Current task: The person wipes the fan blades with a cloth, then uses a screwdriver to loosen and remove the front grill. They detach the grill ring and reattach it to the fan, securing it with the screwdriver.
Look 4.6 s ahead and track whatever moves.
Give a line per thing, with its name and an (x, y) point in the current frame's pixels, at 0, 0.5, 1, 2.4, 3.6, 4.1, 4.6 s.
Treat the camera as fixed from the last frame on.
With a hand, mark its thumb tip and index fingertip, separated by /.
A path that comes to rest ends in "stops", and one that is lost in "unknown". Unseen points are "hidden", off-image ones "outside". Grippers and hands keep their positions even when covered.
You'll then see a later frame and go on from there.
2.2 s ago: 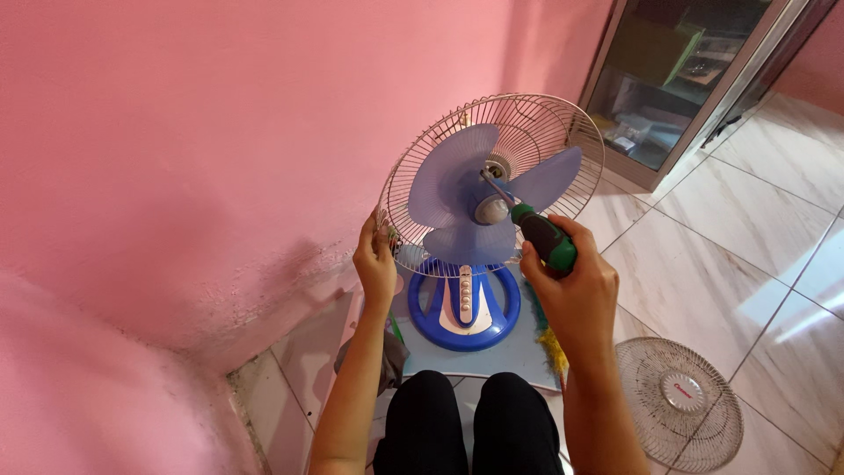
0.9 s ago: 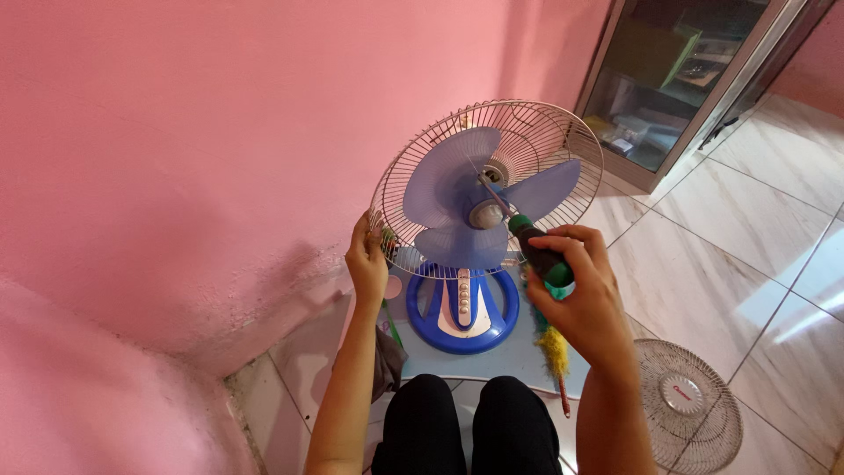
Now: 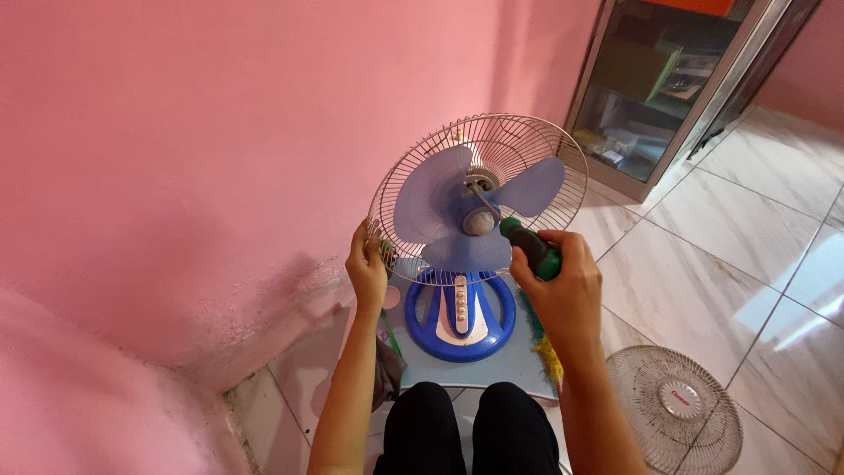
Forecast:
green and black screwdriver: (514, 234) (557, 238) (583, 259) (538, 283) (524, 249) (520, 250) (513, 249)
left hand: (373, 235)/(366, 220) (375, 228)/(369, 214) (367, 214)/(366, 198) (440, 198)/(430, 174) (416, 216)/(396, 187) (412, 231)/(389, 204) (414, 244)/(387, 224)
right hand: (516, 249)/(543, 234) (575, 261)/(600, 249) (599, 291)/(628, 285) (545, 312)/(567, 303) (526, 284)/(543, 256) (521, 278)/(547, 255) (516, 265)/(534, 257)

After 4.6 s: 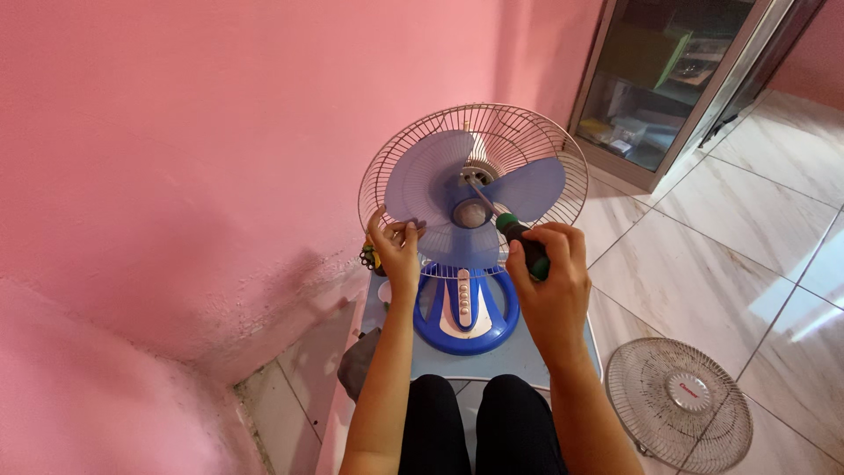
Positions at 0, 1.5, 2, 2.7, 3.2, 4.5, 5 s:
green and black screwdriver: (509, 227) (569, 268) (570, 269) (541, 273) (532, 269) (392, 327) (381, 340)
left hand: (412, 226)/(385, 206) (405, 205)/(391, 189) (406, 223)/(404, 216) (420, 252)/(422, 259) (422, 258)/(427, 266) (389, 372)/(384, 352) (378, 372)/(369, 356)
right hand: (513, 243)/(530, 235) (584, 305)/(612, 302) (589, 313)/(617, 308) (567, 302)/(584, 296) (561, 297)/(576, 290) (407, 377)/(407, 353) (386, 368)/(386, 351)

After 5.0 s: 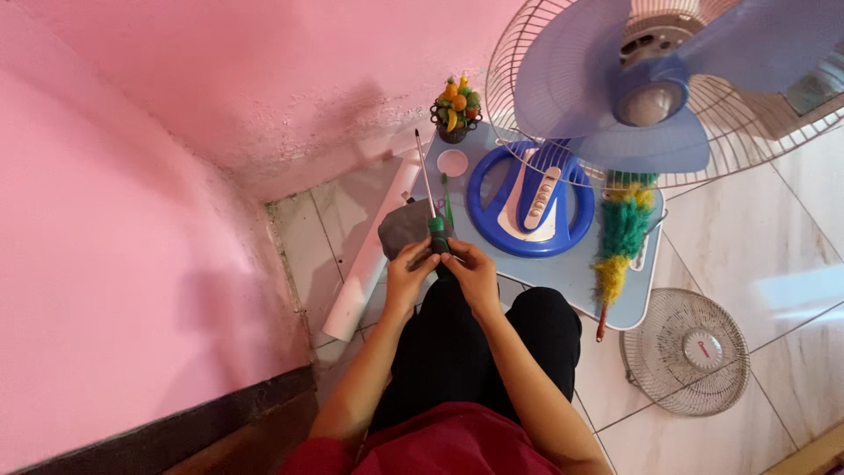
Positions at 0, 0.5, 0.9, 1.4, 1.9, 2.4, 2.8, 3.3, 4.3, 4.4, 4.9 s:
green and black screwdriver: (437, 224) (442, 215) (436, 216) (437, 217) (447, 214) (459, 218) stops
left hand: (436, 258)/(430, 239) (441, 234)/(436, 222) (441, 225)/(435, 212) (444, 231)/(438, 215) (458, 230)/(454, 216) (484, 244)/(481, 231) (494, 257)/(492, 244) (544, 284)/(544, 269) (635, 328)/(637, 316) (637, 329)/(640, 317) (683, 361)/(686, 349)
right hand: (446, 257)/(449, 240) (444, 233)/(447, 225) (440, 230)/(447, 222) (441, 231)/(445, 222) (463, 228)/(464, 223) (494, 241)/(492, 234) (517, 255)/(516, 248) (568, 284)/(567, 272) (652, 328)/(651, 317) (655, 332)/(654, 322) (706, 363)/(705, 353)

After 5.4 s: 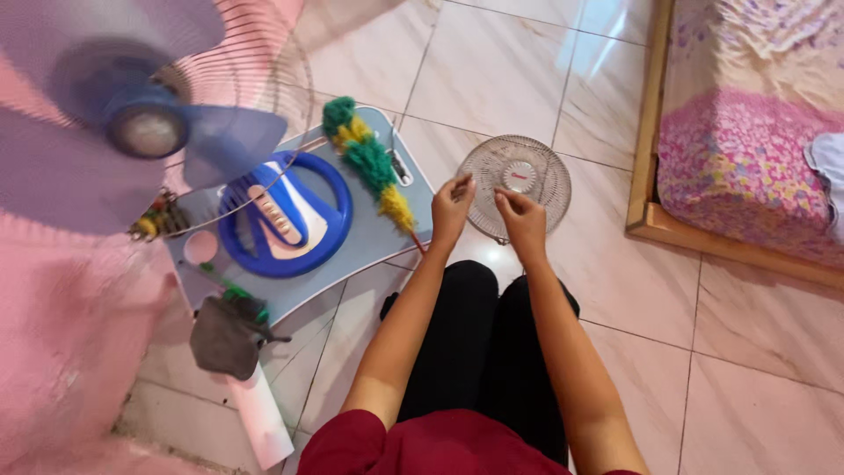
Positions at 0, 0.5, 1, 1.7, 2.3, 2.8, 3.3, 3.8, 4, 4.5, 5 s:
round wire front fan grill: (516, 185) (516, 185) (516, 185) (510, 184) (510, 181) (509, 182) (511, 179) (519, 156) (511, 141) (446, 104) (370, 80)
left hand: (473, 183)/(470, 176) (503, 142)/(499, 140) (501, 144)/(489, 143) (495, 162)/(462, 146) (489, 170)/(462, 166) (489, 171)/(459, 167) (491, 167)/(462, 162) (488, 158)/(457, 152) (474, 160)/(441, 146) (393, 201)/(338, 181) (270, 241)/(210, 206)
right hand: (498, 197)/(497, 190) (546, 162)/(546, 163) (538, 163)/(540, 166) (541, 172)/(557, 171) (546, 173)/(560, 183) (549, 176)/(572, 193) (552, 174)/(574, 192) (563, 172)/(584, 183) (557, 177)/(580, 180) (516, 187)/(554, 160) (447, 203)/(473, 129)

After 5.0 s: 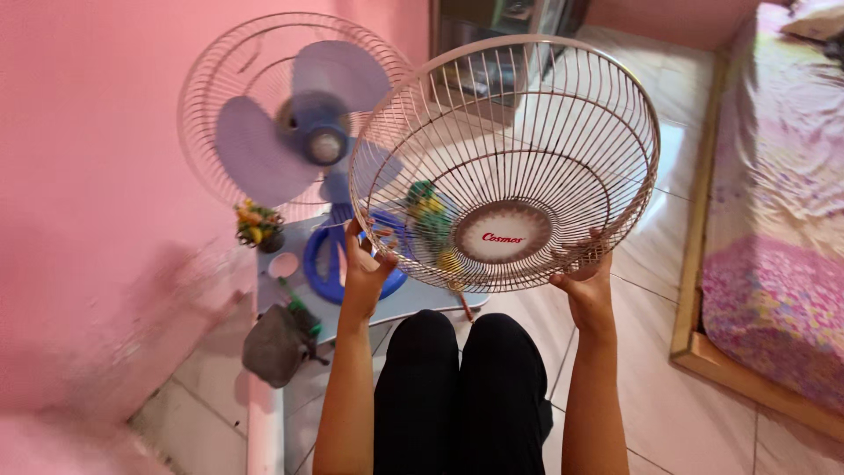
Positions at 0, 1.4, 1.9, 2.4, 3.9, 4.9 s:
round wire front fan grill: (505, 172) (393, 143) (375, 153) (381, 148) (402, 255) (402, 267)
left hand: (402, 253)/(367, 213) (291, 235)/(276, 214) (273, 240)/(258, 221) (273, 238)/(264, 214) (380, 223)/(380, 212) (296, 259)/(301, 251)
right hand: (552, 277)/(589, 229) (517, 196)/(504, 189) (501, 196)/(492, 193) (516, 193)/(502, 196) (456, 207)/(460, 193) (468, 208)/(466, 201)

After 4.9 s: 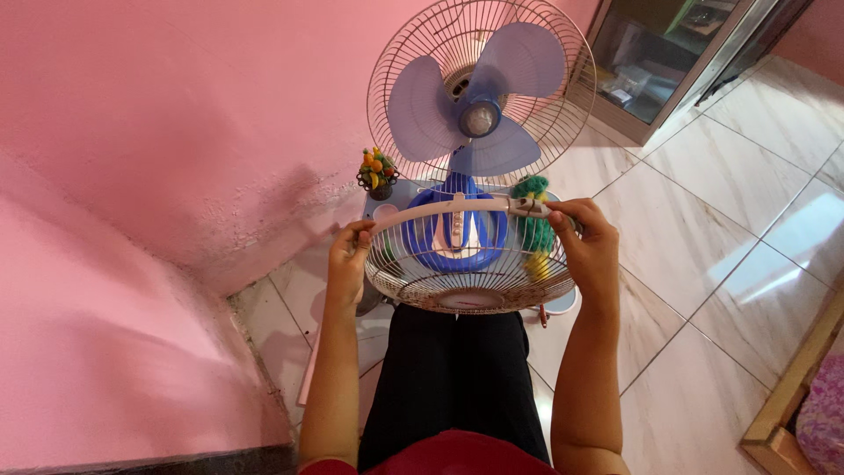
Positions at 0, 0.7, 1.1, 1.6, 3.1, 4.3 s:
round wire front fan grill: (468, 259) (464, 262) (462, 262) (459, 271) (461, 258) (425, 255)
left hand: (368, 231)/(373, 225) (433, 215)/(425, 189) (474, 210)/(473, 186) (478, 215)/(491, 201) (468, 217)/(462, 185) (376, 224)/(401, 197)
right hand: (550, 213)/(549, 205) (506, 206)/(510, 191) (509, 206)/(508, 192) (514, 200)/(514, 188) (513, 203)/(508, 198) (464, 208)/(459, 194)

